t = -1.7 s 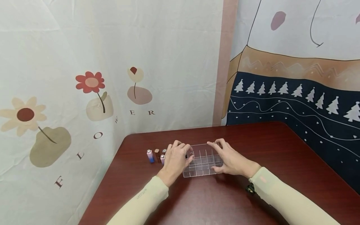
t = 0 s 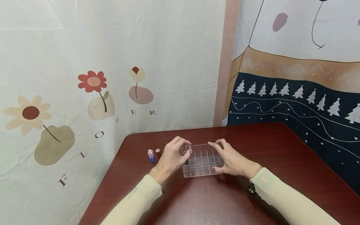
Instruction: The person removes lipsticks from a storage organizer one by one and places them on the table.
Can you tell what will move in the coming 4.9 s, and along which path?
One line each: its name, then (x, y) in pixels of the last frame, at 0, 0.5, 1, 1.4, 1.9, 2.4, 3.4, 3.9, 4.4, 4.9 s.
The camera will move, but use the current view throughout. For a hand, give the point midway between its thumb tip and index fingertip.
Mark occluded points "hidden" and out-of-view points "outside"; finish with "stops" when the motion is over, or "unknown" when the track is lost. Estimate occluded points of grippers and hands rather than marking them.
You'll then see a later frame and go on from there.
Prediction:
clear rose-gold lipstick: (186, 150) (183, 149) (178, 149) (174, 149) (168, 149) (162, 148) (153, 149) (152, 152) (154, 157) (155, 158)
left hand: (185, 149) (181, 148) (176, 147) (172, 147) (166, 147) (159, 147) (148, 148) (149, 152) (151, 158) (151, 159)

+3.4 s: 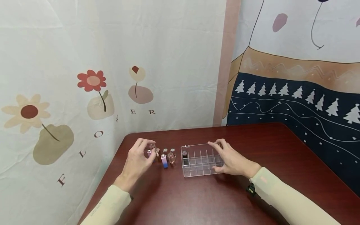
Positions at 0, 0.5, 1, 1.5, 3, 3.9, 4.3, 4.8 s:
clear rose-gold lipstick: (153, 149) (152, 152) (154, 157) (155, 158) hidden hidden (156, 158) (156, 158)
left hand: (148, 147) (149, 152) (151, 157) (151, 159) (168, 155) (179, 154) stops

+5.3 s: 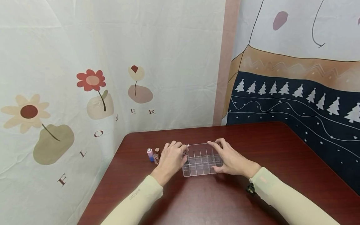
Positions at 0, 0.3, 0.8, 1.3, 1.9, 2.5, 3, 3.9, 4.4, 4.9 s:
black lipstick with clear cap: (185, 154) (185, 153) (184, 152) (183, 150) (183, 149) (177, 147) (171, 146) (161, 146) (156, 147) (150, 148)
left hand: (181, 153) (181, 153) (181, 150) (180, 149) (177, 146) (172, 145) (167, 144) (156, 143) (150, 144) (145, 144)

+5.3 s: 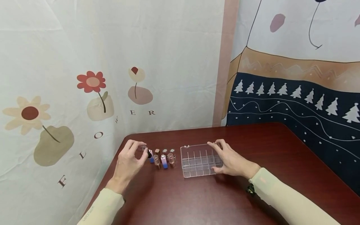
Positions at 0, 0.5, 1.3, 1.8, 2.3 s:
black lipstick with clear cap: (146, 151) (147, 154) (147, 157) stops
left hand: (141, 148) (142, 151) (144, 155) stops

